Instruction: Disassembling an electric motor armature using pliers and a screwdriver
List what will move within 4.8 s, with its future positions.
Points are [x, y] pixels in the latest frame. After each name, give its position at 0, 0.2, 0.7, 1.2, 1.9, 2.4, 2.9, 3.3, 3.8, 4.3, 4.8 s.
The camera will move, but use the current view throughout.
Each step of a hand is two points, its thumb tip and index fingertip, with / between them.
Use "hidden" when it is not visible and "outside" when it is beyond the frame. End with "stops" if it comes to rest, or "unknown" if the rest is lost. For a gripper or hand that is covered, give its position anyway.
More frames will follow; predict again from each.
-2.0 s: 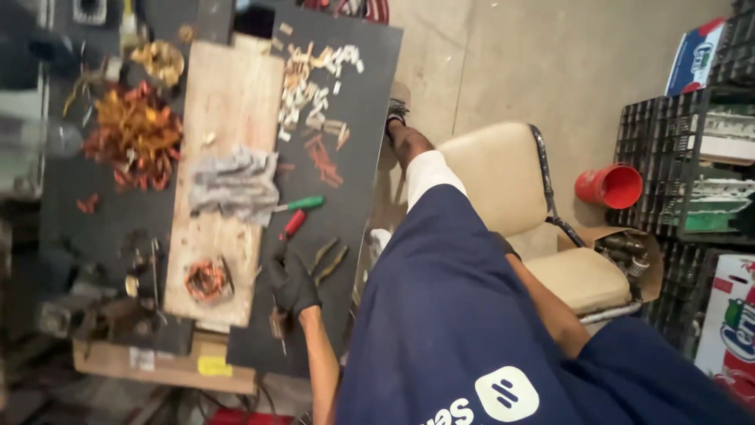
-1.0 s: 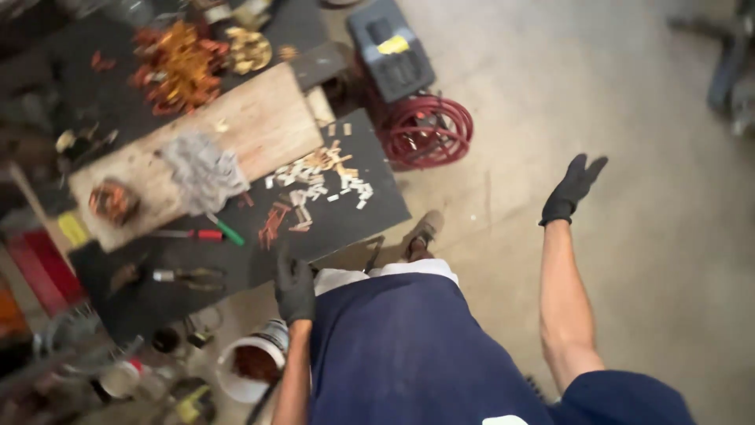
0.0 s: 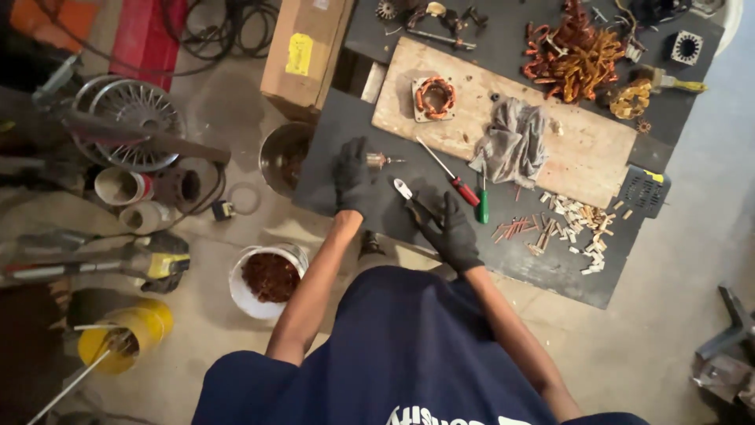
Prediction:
motor armature with steel shaft: [373, 159] [376, 155] [403, 142] [429, 88] [470, 106] [514, 146] [483, 168] [463, 186] [478, 185] [477, 197] [473, 184]
yellow and black cutting pliers: [414, 203] [414, 194] [450, 188] [424, 247] [416, 259] [451, 272] [442, 274] [438, 279] [431, 286] [453, 284] [465, 278]
left hand: [380, 174]/[366, 136] [372, 180]/[371, 188] [373, 125]/[383, 112] [380, 61]/[410, 66] [422, 91]/[434, 82] [464, 131]/[467, 113] [430, 138]/[437, 126] [415, 143]/[447, 146] [409, 143]/[440, 143] [409, 160]/[447, 147] [401, 158]/[427, 132]
right hand: [419, 220]/[448, 189] [408, 203]/[422, 195] [453, 227]/[469, 196] [442, 305]/[404, 248] [446, 331]/[401, 266] [505, 322]/[437, 301] [472, 331]/[461, 333] [446, 323]/[453, 334] [443, 324]/[428, 320] [487, 353]/[441, 336] [503, 339]/[459, 335]

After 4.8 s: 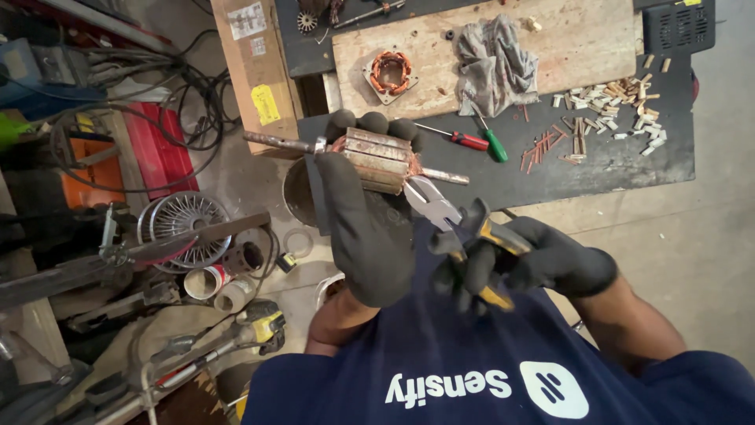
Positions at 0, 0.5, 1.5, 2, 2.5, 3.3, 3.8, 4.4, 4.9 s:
motor armature with steel shaft: [375, 161] [375, 149] [385, 138] [391, 156] [386, 165] stops
yellow and black cutting pliers: [462, 236] [465, 239] [498, 210] [465, 176] [459, 164] stops
red-handled screwdriver: [454, 137] [454, 137] [454, 137] [454, 137] [456, 132] [435, 183] [429, 180] [426, 182] [422, 185]
left hand: [325, 163]/[343, 124] [327, 144]/[353, 110] [365, 141]/[358, 124] [388, 149]/[384, 154] [390, 158]/[373, 156] [381, 162]/[386, 151] [381, 163]/[385, 151] [380, 164]/[384, 153] [413, 183]/[411, 155]
right hand: [514, 284]/[476, 295] [523, 306]/[461, 297] [539, 256]/[492, 254] [460, 195]/[462, 173] [459, 147]/[461, 130] [448, 194]/[438, 181] [444, 183]/[430, 179] [440, 194]/[427, 183] [437, 195]/[424, 187]

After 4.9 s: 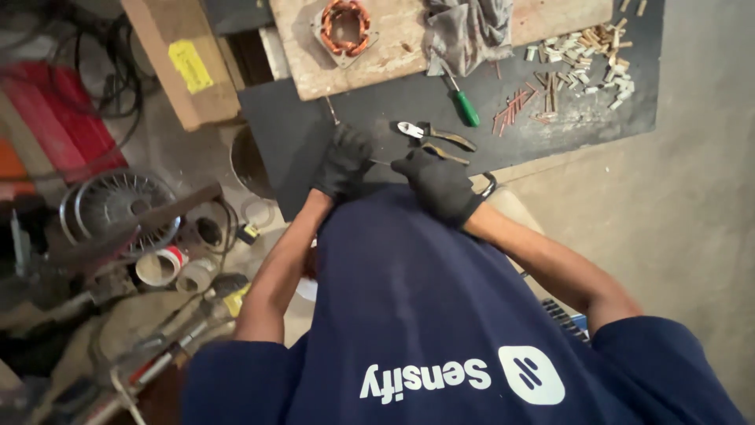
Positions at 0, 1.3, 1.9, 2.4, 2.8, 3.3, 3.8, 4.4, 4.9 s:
yellow and black cutting pliers: [432, 138] [432, 138] [432, 138] [432, 138] [432, 138] [426, 142] [453, 229] [441, 221] [436, 132]
red-handled screwdriver: [392, 165] [400, 188] [393, 186] [385, 184] [379, 187] [376, 169] [378, 171] [381, 167] [367, 154]
left hand: [378, 156]/[373, 125] [371, 179]/[370, 131] [345, 169]/[354, 143] [347, 168]/[363, 144] [366, 162]/[372, 148] [372, 167]/[372, 139] [368, 149]/[366, 128] [357, 137]/[359, 125] [345, 139]/[350, 134]
right hand: [409, 176]/[393, 168] [386, 197]/[389, 179] [385, 194]/[385, 169] [375, 187]/[372, 176] [370, 195]/[367, 171] [426, 159]/[436, 132] [436, 216]/[451, 217] [412, 222]/[428, 205] [428, 146]/[449, 127]

